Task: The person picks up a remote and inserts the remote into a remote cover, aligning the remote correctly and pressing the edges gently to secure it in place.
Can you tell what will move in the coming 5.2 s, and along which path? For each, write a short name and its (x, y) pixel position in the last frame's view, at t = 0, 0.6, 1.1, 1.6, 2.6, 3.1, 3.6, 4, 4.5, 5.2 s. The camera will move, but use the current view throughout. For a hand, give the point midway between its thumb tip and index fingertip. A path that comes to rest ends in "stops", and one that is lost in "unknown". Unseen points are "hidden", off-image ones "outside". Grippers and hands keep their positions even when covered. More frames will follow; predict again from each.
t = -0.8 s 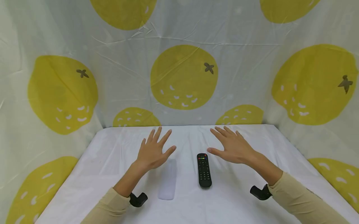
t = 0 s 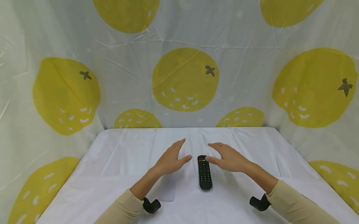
black remote control: (205, 172) (205, 172) (205, 172) (205, 171) (206, 166) (205, 159) (199, 152) (195, 147) (193, 142) (193, 138)
left hand: (192, 148) (198, 157) (202, 165) (204, 165) (205, 159) (204, 152) (198, 144) (193, 138) stops
right hand: (212, 151) (211, 160) (212, 166) (209, 166) (210, 160) (209, 152) (203, 145) (199, 139) (197, 135) (197, 134)

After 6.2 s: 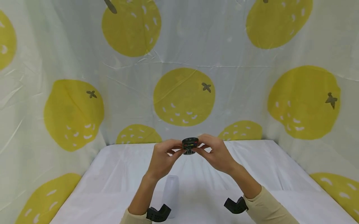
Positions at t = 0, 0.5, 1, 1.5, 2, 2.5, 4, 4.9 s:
right hand: (195, 149) (200, 143) (199, 145) (198, 147) (197, 148) (198, 148) (198, 149) (193, 147)

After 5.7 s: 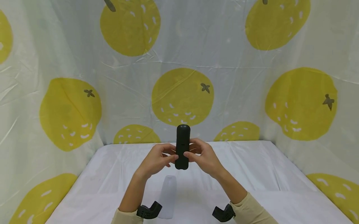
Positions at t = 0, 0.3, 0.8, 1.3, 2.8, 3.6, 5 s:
black remote control: (182, 147) (181, 147) (179, 149) (175, 154) (175, 165) stops
left hand: (182, 156) (181, 156) (175, 154) (169, 158) (170, 181) (169, 181) (169, 175)
right hand: (187, 149) (186, 149) (183, 152) (180, 158) (178, 167) (178, 169) (177, 166)

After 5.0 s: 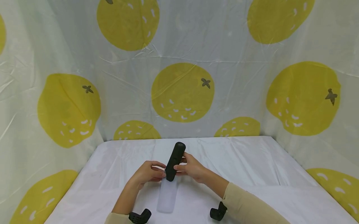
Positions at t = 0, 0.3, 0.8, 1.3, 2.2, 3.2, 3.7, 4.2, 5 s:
black remote control: (175, 162) (176, 158) (176, 150) (180, 138) (185, 125) (181, 122) (183, 123) (193, 131) (189, 136)
translucent remote cover: (167, 192) (169, 188) (168, 180) (173, 168) (178, 162) (182, 158) (185, 161) (184, 162) (182, 165)
left hand: (170, 172) (170, 167) (170, 157) (174, 147) (177, 135) (179, 135) (180, 137) (183, 141) (185, 146)
right hand: (177, 163) (178, 159) (178, 151) (182, 140) (187, 150) (193, 145) (193, 140) (196, 136) (193, 140)

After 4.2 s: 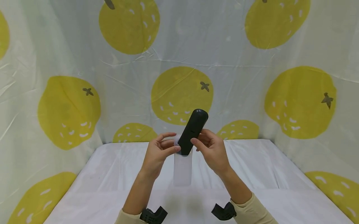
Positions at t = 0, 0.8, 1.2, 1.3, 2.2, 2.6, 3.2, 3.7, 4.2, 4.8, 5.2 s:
black remote control: (192, 133) (188, 137) (187, 137) (186, 136) (183, 133) (184, 134) (186, 136) (186, 137) (186, 137) (188, 139) (187, 140)
right hand: (195, 137) (192, 141) (191, 142) (192, 142) (193, 148) (193, 147) (193, 139) stops

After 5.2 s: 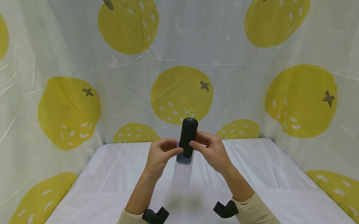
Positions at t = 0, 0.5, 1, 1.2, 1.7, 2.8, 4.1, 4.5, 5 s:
black remote control: (187, 141) (187, 142) (186, 142) (184, 140) (180, 136) (180, 138) (184, 143) stops
translucent remote cover: (183, 166) (184, 167) (182, 166) (181, 164) (178, 160) (184, 162) (182, 166) (183, 161) (183, 159)
left hand: (185, 148) (185, 149) (185, 147) (182, 145) (179, 139) (181, 142) stops
right hand: (192, 140) (191, 142) (192, 141) (194, 142) (189, 149) (192, 146) (189, 145) (191, 140) (189, 146)

